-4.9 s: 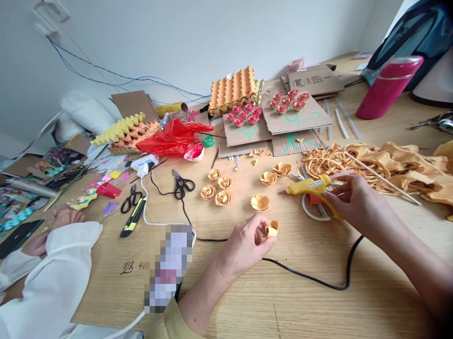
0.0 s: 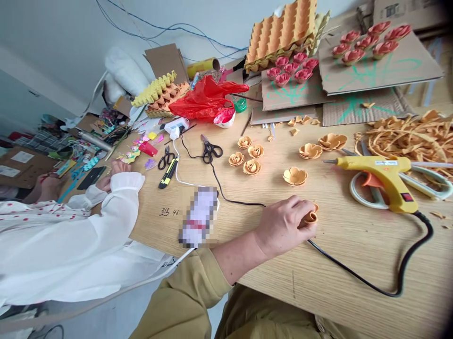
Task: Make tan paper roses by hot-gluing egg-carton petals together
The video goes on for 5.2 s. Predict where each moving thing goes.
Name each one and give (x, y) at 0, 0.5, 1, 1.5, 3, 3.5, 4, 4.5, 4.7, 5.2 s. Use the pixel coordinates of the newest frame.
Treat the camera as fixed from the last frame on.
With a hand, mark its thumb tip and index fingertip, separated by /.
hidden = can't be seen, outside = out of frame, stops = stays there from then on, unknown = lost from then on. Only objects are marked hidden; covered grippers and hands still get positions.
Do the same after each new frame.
tan egg-carton rose bud: (310, 216) (313, 214) (317, 210) (318, 212) (317, 210) (319, 210) (317, 212) (320, 208) (320, 210) (325, 210)
left hand: (311, 220)/(312, 216) (314, 220)/(315, 213) (316, 218)/(319, 212) (320, 223)/(319, 214) (319, 220)/(317, 211) (321, 219)/(323, 204) (318, 220)/(320, 193) (290, 191)/(283, 182) (280, 176)/(269, 182) (300, 189)/(299, 196)

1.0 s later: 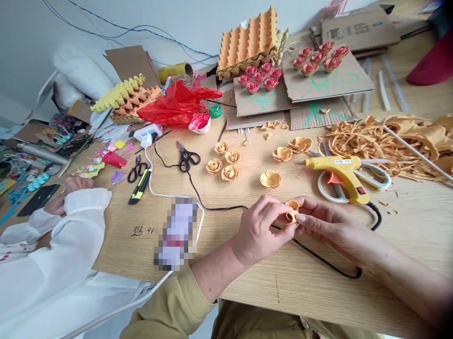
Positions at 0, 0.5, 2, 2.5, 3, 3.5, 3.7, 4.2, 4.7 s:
tan egg-carton rose bud: (291, 213) (292, 215) (291, 212) (292, 213) (291, 215) (293, 210) (293, 212) (298, 212) (336, 201)
left hand: (292, 220)/(293, 215) (295, 224)/(293, 217) (294, 222)/(292, 214) (295, 221)/(295, 207) (293, 222)/(292, 197) (265, 198)/(257, 190) (254, 184)/(245, 190) (274, 194)/(275, 201) (269, 191)/(267, 197)
right hand: (294, 216)/(286, 216) (311, 201)/(309, 204) (297, 211)/(287, 204) (303, 214)/(289, 210) (299, 217)/(289, 210) (298, 212)/(293, 208) (298, 212)/(290, 206) (303, 211)/(288, 197) (342, 199)/(322, 180)

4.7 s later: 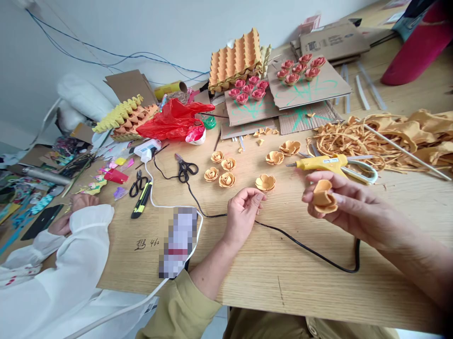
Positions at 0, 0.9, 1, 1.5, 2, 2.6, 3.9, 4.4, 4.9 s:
tan egg-carton rose bud: (323, 198) (348, 190) (331, 197) (296, 220) (294, 221) (292, 217) (292, 221) stops
left hand: (263, 194)/(263, 199) (262, 197)/(259, 201) (262, 196)/(259, 200) (304, 239)/(296, 201) (303, 235)/(293, 211) (298, 229)/(294, 213) (301, 231)/(296, 220) (303, 233)/(296, 218) (302, 233)/(295, 215)
right hand: (328, 195)/(309, 179) (353, 188)/(331, 169) (334, 193)/(314, 176) (304, 219)/(286, 203) (302, 214)/(294, 203) (299, 219)/(295, 213) (297, 223)/(292, 221) stops

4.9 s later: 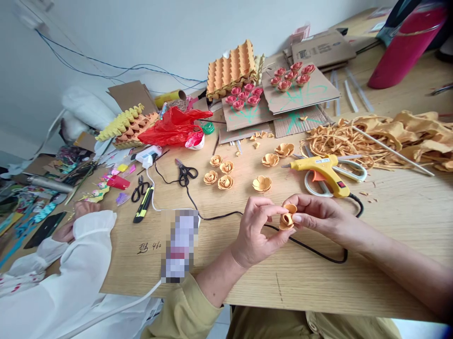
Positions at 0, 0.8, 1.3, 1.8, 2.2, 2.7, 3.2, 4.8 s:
yellow hot glue gun: (321, 168) (321, 168) (321, 168) (321, 168) (321, 168) (321, 168) (319, 167) (310, 175)
tan egg-carton rose bud: (287, 218) (287, 219) (286, 220) (287, 217) (284, 217) (285, 220) (273, 210) (257, 194)
left hand: (296, 229)/(289, 212) (296, 231)/(290, 213) (297, 231)/(288, 215) (298, 232)/(290, 204) (298, 231)/(284, 209) (299, 235)/(290, 208) (282, 217)/(279, 198) (264, 202)/(257, 185)
right hand: (292, 218)/(288, 218) (291, 219)/(286, 218) (291, 219)/(286, 219) (290, 215)/(280, 217) (292, 220)/(280, 215) (289, 218)/(285, 220) (319, 179)/(328, 168) (321, 188)/(307, 194)

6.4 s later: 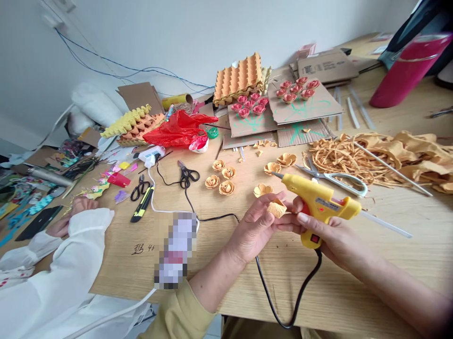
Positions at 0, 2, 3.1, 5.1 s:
yellow hot glue gun: (317, 201) (319, 214) (310, 221) hidden
tan egg-carton rose bud: (277, 208) (262, 205) (262, 205) (270, 213)
left hand: (274, 216)/(280, 201) (267, 213)/(265, 195) (265, 211)/(266, 196) (270, 219)/(271, 207)
right hand: (296, 214)/(294, 211) (304, 230)/(301, 226) (298, 228)/(310, 237) unknown

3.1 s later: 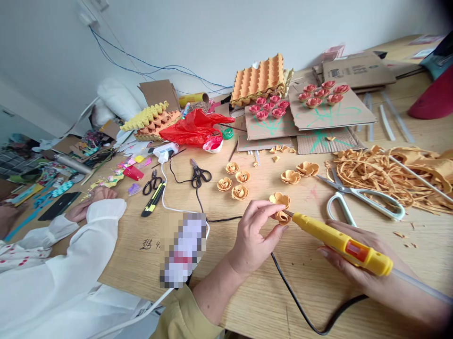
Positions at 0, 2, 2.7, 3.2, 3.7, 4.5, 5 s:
yellow hot glue gun: (340, 243) hidden (365, 206) stops
tan egg-carton rose bud: (282, 217) (290, 227) (303, 240) (304, 244) (305, 246) (306, 244) (303, 240)
left hand: (284, 223)/(287, 207) (289, 233)/(292, 221) (311, 248)/(308, 232) (318, 256)/(308, 237) (319, 256)/(309, 240) (318, 254)/(309, 238) (319, 249)/(311, 237)

